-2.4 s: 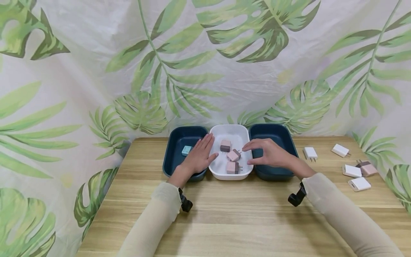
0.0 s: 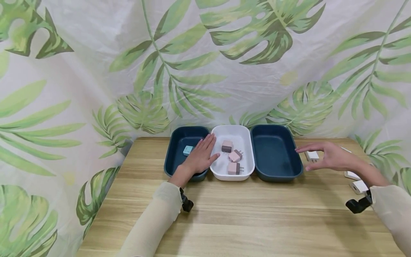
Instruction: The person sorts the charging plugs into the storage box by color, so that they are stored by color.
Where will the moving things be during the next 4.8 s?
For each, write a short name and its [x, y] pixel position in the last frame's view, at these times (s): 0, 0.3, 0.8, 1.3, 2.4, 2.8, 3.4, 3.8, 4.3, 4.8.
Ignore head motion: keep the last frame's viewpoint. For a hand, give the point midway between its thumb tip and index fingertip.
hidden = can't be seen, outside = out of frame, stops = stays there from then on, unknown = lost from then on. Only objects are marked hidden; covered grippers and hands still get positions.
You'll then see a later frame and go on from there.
right hand: [291, 160] [300, 160] [318, 160] [336, 160] [351, 169] [353, 170] [353, 170] [354, 170] [356, 171] [359, 170]

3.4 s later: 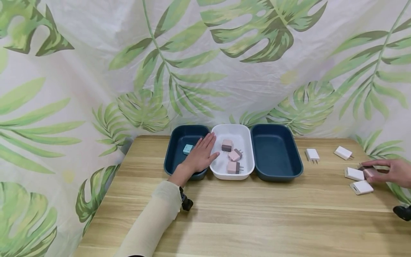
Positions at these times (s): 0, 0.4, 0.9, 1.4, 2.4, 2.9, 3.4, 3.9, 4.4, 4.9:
pink and gray charging plug: [369, 172] [370, 173] [371, 174] [371, 173] [363, 164] [353, 161] [340, 155] [324, 151] [309, 149] [298, 147]
right hand: [354, 171] [355, 171] [357, 172] [359, 171] [350, 163] [339, 160] [327, 155] [311, 150] [296, 148] [285, 147]

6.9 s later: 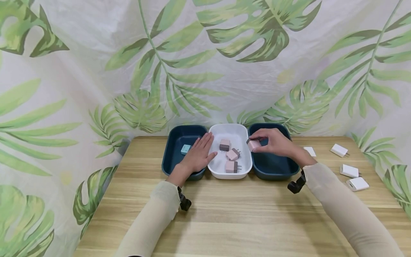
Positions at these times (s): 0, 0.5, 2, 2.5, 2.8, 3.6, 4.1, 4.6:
pink and gray charging plug: [254, 144] [245, 142] [237, 141] stops
right hand: [243, 145] [234, 143] [226, 140] [228, 137] [230, 137] [250, 137] [265, 138] [283, 140]

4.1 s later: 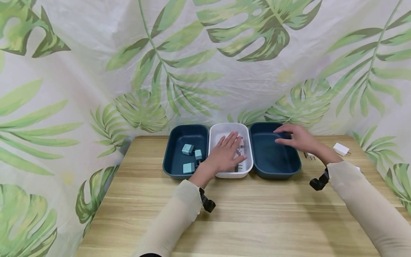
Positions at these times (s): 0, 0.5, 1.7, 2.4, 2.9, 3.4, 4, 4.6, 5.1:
white charging plug: [310, 154] [310, 154] [309, 151] [309, 151] [309, 151] [311, 149] [311, 144] [303, 138] [292, 135]
left hand: [235, 146] [245, 149] [253, 150] stops
right hand: [266, 137] [284, 139] [299, 152] [298, 152] [298, 153] [298, 150] [299, 145] [292, 139] [281, 136]

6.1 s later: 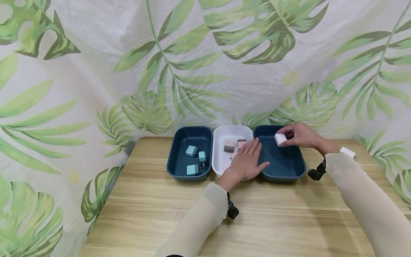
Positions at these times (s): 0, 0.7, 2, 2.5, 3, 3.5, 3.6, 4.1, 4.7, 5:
white charging plug: [281, 139] [272, 144] [269, 146] stops
right hand: [269, 139] [262, 145] [260, 144] [263, 144] [268, 145] [273, 147] [274, 148] [284, 150] [299, 155] [308, 160]

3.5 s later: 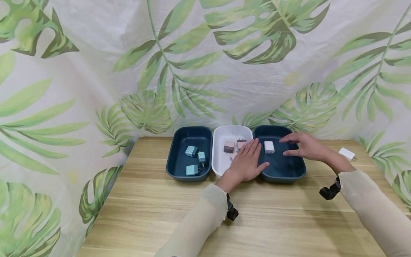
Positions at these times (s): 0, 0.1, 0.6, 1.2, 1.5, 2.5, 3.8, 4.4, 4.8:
right hand: [273, 148] [274, 148] [284, 151] [299, 156] [308, 161] [327, 174] [347, 188] [351, 189] [351, 192]

